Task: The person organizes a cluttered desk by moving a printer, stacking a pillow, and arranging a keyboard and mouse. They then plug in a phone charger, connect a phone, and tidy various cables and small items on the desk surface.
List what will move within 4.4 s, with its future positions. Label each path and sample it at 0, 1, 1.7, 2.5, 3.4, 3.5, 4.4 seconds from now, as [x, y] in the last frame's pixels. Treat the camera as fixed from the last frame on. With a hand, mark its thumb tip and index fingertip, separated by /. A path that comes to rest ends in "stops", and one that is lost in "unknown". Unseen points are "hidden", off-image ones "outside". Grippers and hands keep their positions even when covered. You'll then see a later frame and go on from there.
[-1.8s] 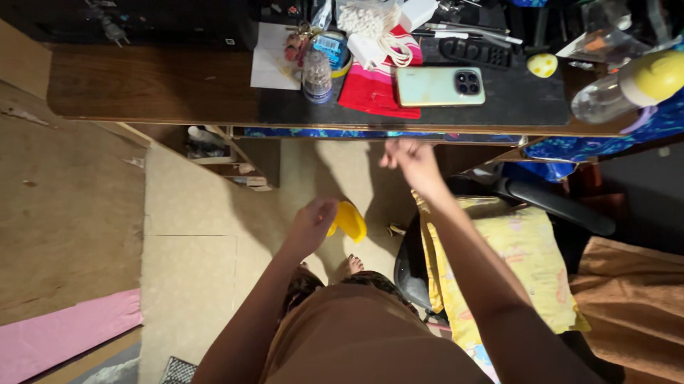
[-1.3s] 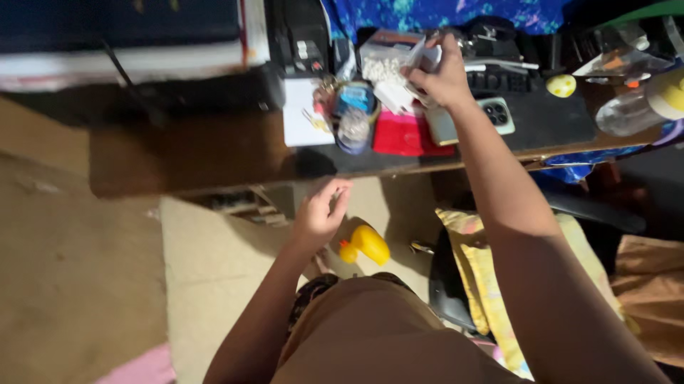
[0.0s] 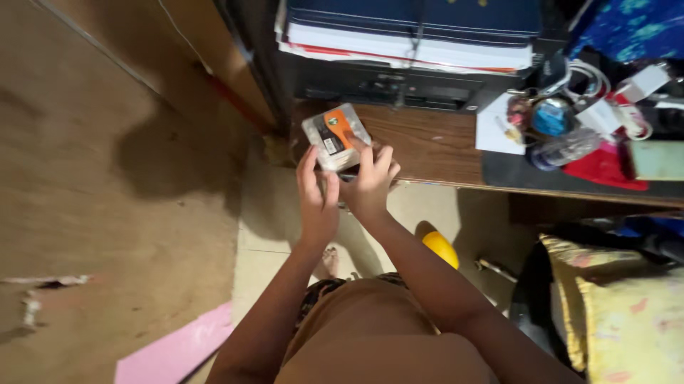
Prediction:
clear cotton swab box with orange label: [337, 137] [317, 119] stops
large white charger with blue-tipped cable: [598, 115] [598, 115] [598, 115] outside outside outside [632, 290]
left hand: [334, 175]/[315, 148] [416, 171]/[421, 150] [500, 173]/[507, 161] [537, 153]/[547, 142] [543, 200]/[581, 182] [495, 202]/[528, 182] [322, 233]/[316, 234]
right hand: [327, 173]/[352, 139] [490, 166]/[493, 175] [638, 117]/[640, 117] outside outside outside [680, 298]/[636, 261]

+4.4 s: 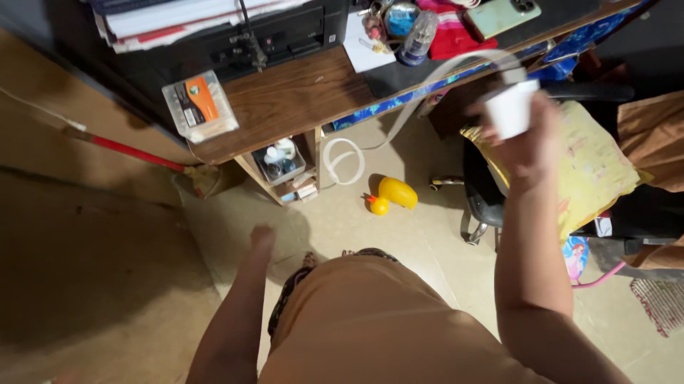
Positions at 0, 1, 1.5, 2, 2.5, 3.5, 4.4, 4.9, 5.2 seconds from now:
large white charger with blue-tipped cable: [510, 109] [419, 98] [236, 167] outside outside outside outside outside outside
left hand: [278, 219]/[274, 223] [373, 156]/[377, 140] [239, 174]/[222, 142] outside [61, 53]/[74, 58] [57, 22]/[68, 23] [63, 25]/[59, 12] outside unknown
right hand: [538, 92]/[502, 85] [412, 120]/[412, 76] [252, 169]/[226, 176] outside outside outside unknown

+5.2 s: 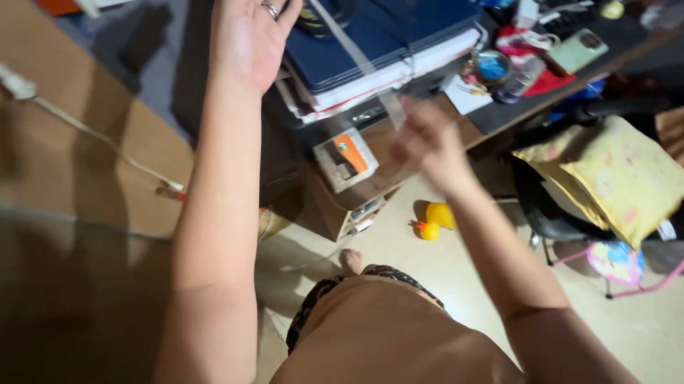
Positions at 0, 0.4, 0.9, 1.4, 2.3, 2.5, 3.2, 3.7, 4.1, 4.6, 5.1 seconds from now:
large white charger with blue-tipped cable: [358, 59] outside [456, 3] [456, 3] [456, 3] [456, 3] [438, 105] [489, 90] [616, 156] [617, 144] [616, 167]
smartphone with pale green back: [577, 51] [577, 51] [577, 51] [586, 44] [636, 71] [503, 157] [461, 208] [511, 151] [511, 147] [534, 154] [531, 116]
right hand: [398, 134]/[396, 103] [446, 28]/[446, 6] [565, 72]/[566, 62] [539, 64]/[562, 37] outside/[682, 78] [548, 147]/[524, 146] [441, 198]/[426, 196] [537, 193]/[528, 194] [603, 172]/[599, 165] [630, 128]/[624, 120] [594, 152]/[578, 140]

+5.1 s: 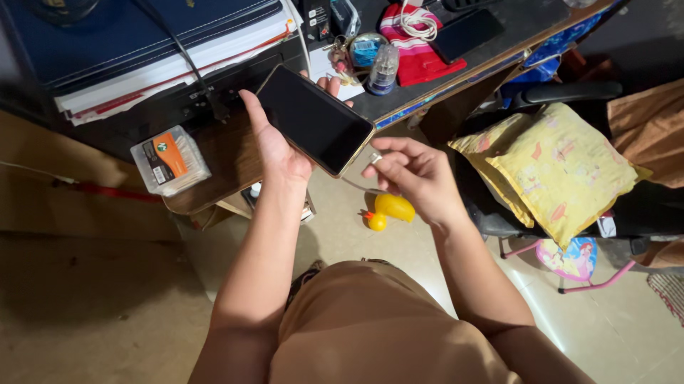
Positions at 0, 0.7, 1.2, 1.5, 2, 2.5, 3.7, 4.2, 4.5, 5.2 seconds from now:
large white charger with blue-tipped cable: [358, 186] [350, 193] [350, 195] [346, 195] [359, 201] [299, 161] outside stops
smartphone with pale green back: [313, 118] [304, 112] [302, 115] [299, 117] [304, 116] [198, 9] outside outside outside outside
left hand: [240, 91]/[303, 75] [223, 89]/[297, 63] [232, 94]/[299, 72] [227, 97]/[295, 73] [224, 92]/[308, 68] [182, 80]/[214, 62] [259, 78]/[278, 88] outside outside outside
right hand: [383, 161]/[375, 145] [367, 167]/[369, 135] [362, 166]/[367, 135] [361, 165]/[363, 138] [377, 113]/[346, 121] outside/[245, 17] [291, 34]/[290, 28] outside outside outside

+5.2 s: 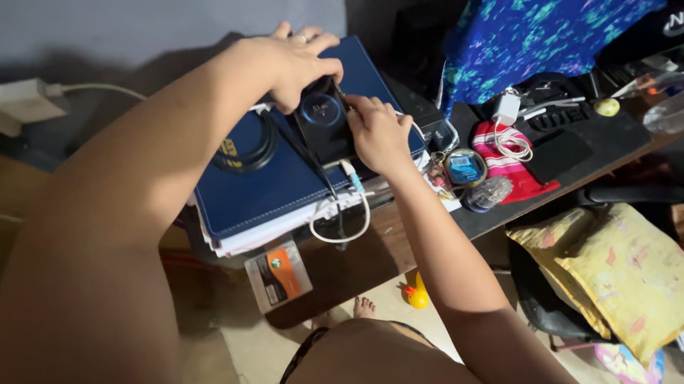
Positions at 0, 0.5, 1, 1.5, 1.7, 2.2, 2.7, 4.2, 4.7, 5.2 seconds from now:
smartphone with pale green back: [324, 123] [328, 124] [325, 117] [321, 114] [319, 109] [317, 108] [324, 115] [337, 130] stops
left hand: [277, 110]/[334, 83] [280, 111]/[337, 84] [273, 112]/[337, 53] [283, 117]/[338, 82] [280, 116]/[334, 78] [273, 113]/[331, 71] [274, 111]/[331, 65] [459, 177]/[492, 155] [507, 149]/[502, 139] [522, 121]/[500, 106]
right hand: [353, 116]/[348, 102] [356, 110]/[348, 102] [355, 107]/[341, 96] [302, 147]/[350, 100] [298, 139]/[349, 87] [300, 141]/[342, 90] [307, 129]/[347, 90] [486, 223]/[487, 219] [552, 224]/[551, 227] [545, 173]/[544, 174]

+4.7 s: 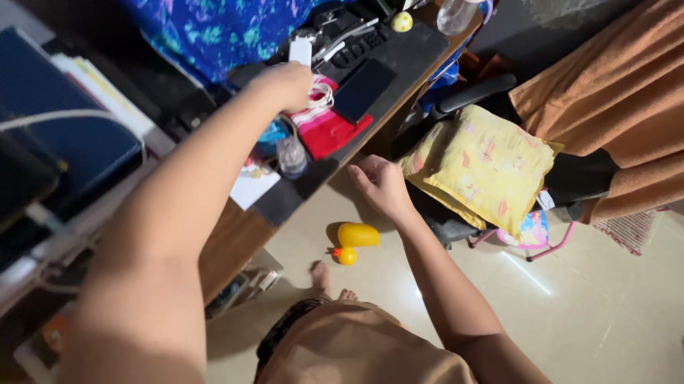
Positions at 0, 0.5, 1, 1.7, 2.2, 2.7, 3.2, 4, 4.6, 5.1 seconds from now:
slim white charger with coiled cable: [300, 52] [304, 49] [341, 16] [424, 25] [451, 87] [448, 89] [453, 98] [465, 110] [411, 97] [406, 77]
left hand: [301, 103]/[297, 93] [323, 65]/[298, 55] [348, 40]/[323, 24] [426, 36]/[429, 31] [457, 87]/[460, 112] [454, 88]/[451, 97] [460, 95]/[465, 111] [477, 115]/[464, 114] [402, 86]/[414, 105] [413, 76]/[414, 96]
right hand: [352, 169]/[357, 170] [337, 118]/[339, 118] [378, 79]/[374, 83] [449, 121]/[438, 115] [475, 129]/[475, 122] [489, 152]/[495, 157] [487, 165]/[485, 160] [481, 166]/[481, 161] [639, 212]/[622, 203] [599, 194]/[583, 190]

